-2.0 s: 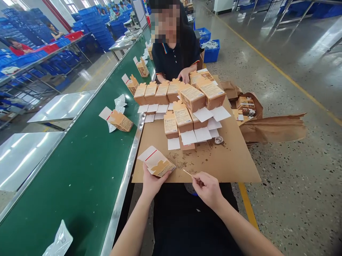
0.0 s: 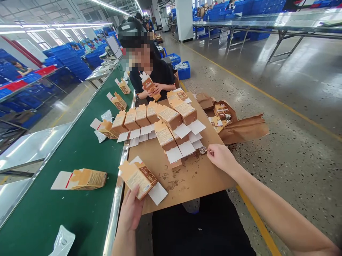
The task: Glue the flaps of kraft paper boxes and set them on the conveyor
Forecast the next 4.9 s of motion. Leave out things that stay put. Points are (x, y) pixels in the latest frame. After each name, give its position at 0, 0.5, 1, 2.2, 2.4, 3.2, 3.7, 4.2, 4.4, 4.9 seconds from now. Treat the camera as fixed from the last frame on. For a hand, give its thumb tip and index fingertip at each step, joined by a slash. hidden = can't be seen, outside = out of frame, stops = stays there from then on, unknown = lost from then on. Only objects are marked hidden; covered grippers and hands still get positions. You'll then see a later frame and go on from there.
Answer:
thin glue swab: (206, 150) (188, 183) (174, 186) (186, 191) (187, 190) (191, 189) (210, 181) (215, 180) (219, 171) (207, 148)
kraft paper box: (140, 178) (144, 176) (143, 177) (149, 191) (148, 192) (98, 200) (106, 152) stops
kraft paper box: (165, 137) (165, 137) (165, 137) (165, 137) (165, 137) (165, 137) (165, 137) (160, 139) (157, 140) (142, 177)
left hand: (137, 181)/(140, 177) (152, 180)/(145, 177) (157, 182)/(146, 176) (152, 200)/(145, 189) (152, 201)/(147, 188) (119, 193)/(105, 195) (96, 211)/(82, 219) unknown
right hand: (209, 152)/(210, 156) (194, 182)/(194, 188) (178, 188)/(179, 197) (192, 192)/(192, 202) (192, 192)/(192, 201) (196, 190)/(197, 199) (213, 184)/(214, 190) (220, 184)/(219, 190) (224, 172)/(222, 178) (209, 149)/(213, 154)

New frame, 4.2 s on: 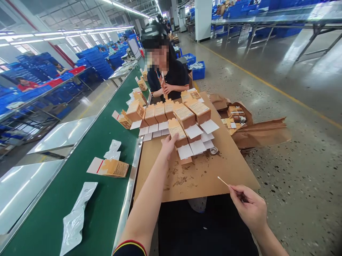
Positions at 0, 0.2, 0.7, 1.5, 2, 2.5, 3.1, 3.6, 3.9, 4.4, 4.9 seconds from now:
thin glue swab: (224, 183) (230, 174) (218, 150) (186, 182) (197, 184) (199, 187) (214, 181) (226, 180) (226, 180) (229, 172) (218, 153)
kraft paper box: (173, 136) (170, 137) (155, 169) (158, 171) (168, 177) (168, 177) (108, 187) (128, 132) stops
kraft paper box: (185, 160) (185, 160) (185, 160) (185, 160) (185, 160) (185, 160) (185, 160) (185, 160) (181, 145) (169, 171) (162, 174)
right hand: (230, 186)/(228, 193) (234, 176)/(232, 181) (219, 151)/(224, 156) (191, 185)/(190, 192) (202, 187)/(201, 194) (203, 189)/(203, 199) (217, 183)/(218, 187) (230, 184)/(231, 189) (230, 183)/(229, 189) (233, 174)/(232, 180) (221, 156)/(222, 161)

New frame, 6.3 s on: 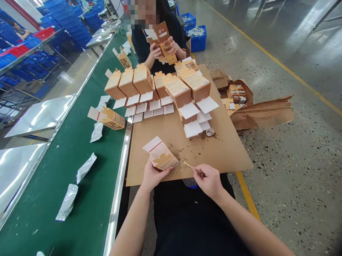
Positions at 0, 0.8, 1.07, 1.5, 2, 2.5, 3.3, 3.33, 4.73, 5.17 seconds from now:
thin glue swab: (190, 166) (204, 164) (198, 161) (200, 159) (225, 159) (224, 160) (216, 131) (216, 131) (189, 163) (190, 169)
kraft paper box: (162, 156) (98, 165) (98, 161) (100, 153) (106, 100) stops
kraft paper box: (178, 91) (178, 91) (178, 91) (178, 91) (178, 91) (171, 92) (142, 148) (141, 147) (159, 153) (159, 153)
left hand: (172, 166)/(162, 157) (120, 161)/(103, 163) (117, 159)/(100, 162) (118, 154)/(99, 158) (158, 107)/(154, 112) (170, 98)/(167, 103) (139, 154)/(140, 144) (140, 154)/(141, 145) (168, 162)/(155, 150) (168, 161)/(157, 151)
right hand: (194, 168)/(193, 175) (208, 167)/(207, 172) (203, 164)/(202, 170) (204, 162)/(204, 168) (229, 163)/(227, 168) (231, 164)/(227, 169) (221, 135)/(223, 140) (221, 135)/(222, 140) (193, 166)/(192, 172) (195, 170)/(196, 179)

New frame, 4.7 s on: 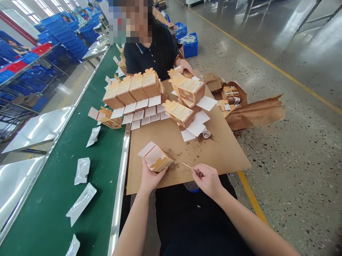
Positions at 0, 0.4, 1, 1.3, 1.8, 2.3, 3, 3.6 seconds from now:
thin glue swab: (189, 166) (191, 172) (201, 163) (216, 162) (227, 157) (209, 135) (182, 170) (194, 171)
kraft paper box: (158, 159) (158, 159) (119, 165) (91, 169) stops
kraft paper box: (179, 114) (179, 114) (179, 114) (179, 114) (182, 114) (149, 156) (144, 161) (163, 166)
right hand: (193, 169)/(192, 175) (196, 174)/(197, 183) (207, 165)/(207, 171) (222, 165)/(220, 171) (234, 161)/(229, 166) (213, 137)/(214, 141) (186, 171)/(186, 179) (200, 173)/(200, 182)

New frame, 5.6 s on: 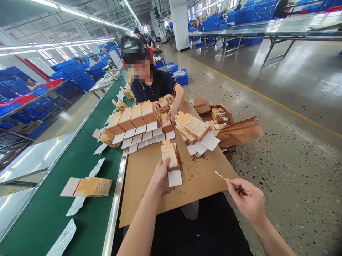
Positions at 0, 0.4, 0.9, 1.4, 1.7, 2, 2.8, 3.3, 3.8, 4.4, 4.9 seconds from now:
thin glue swab: (221, 176) (244, 151) (219, 165) (175, 175) (205, 153) (203, 154) (164, 210) (171, 207) (177, 215) (183, 206) (209, 169)
kraft paper box: (170, 155) (165, 168) (185, 175) (136, 193) (118, 194) (126, 186) (125, 194) (129, 202) (138, 207) (85, 211) (103, 156)
kraft paper box: (193, 126) (193, 126) (203, 152) (163, 173) stops
left hand: (170, 156)/(169, 158) (164, 171)/(167, 164) (177, 186)/(183, 173) (132, 199)/(132, 187) (126, 195)/(124, 189) (134, 187)/(132, 182) (143, 195)/(139, 190) (153, 205)/(145, 201) (155, 209)/(138, 204) (107, 201)/(79, 216) (149, 174)/(150, 173)
right hand: (227, 181)/(225, 186) (240, 153)/(240, 159) (225, 169)/(222, 173) (181, 175)/(182, 178) (211, 156)/(210, 161) (206, 154)/(206, 160) (167, 211)/(171, 223) (177, 209)/(178, 223) (184, 216)/(187, 233) (188, 206)/(190, 216) (214, 173)/(214, 180)

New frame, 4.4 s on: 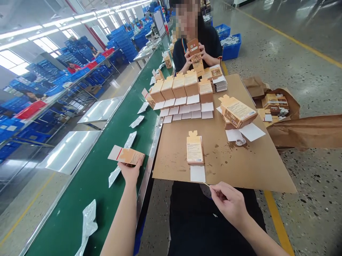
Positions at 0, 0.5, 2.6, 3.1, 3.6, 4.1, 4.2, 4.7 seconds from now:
thin glue swab: (206, 185) (245, 163) (217, 186) (219, 184) (239, 184) (265, 195) (270, 195) (294, 188)
kraft paper box: (130, 156) (147, 117) stops
kraft paper box: (194, 149) (194, 149) hidden hidden (142, 148) stops
kraft paper box: (238, 112) (238, 112) (238, 112) (238, 112) (238, 112) (233, 113) (231, 113) (229, 114)
left hand: (143, 155)/(124, 158) (178, 146)/(178, 146) unknown
right hand: (212, 187)/(211, 196) (252, 169)/(249, 175) (224, 192)/(222, 204) (227, 190)/(225, 197) (247, 190)/(243, 197) (274, 204)/(268, 209) (281, 206)/(275, 212) (303, 198)/(296, 203)

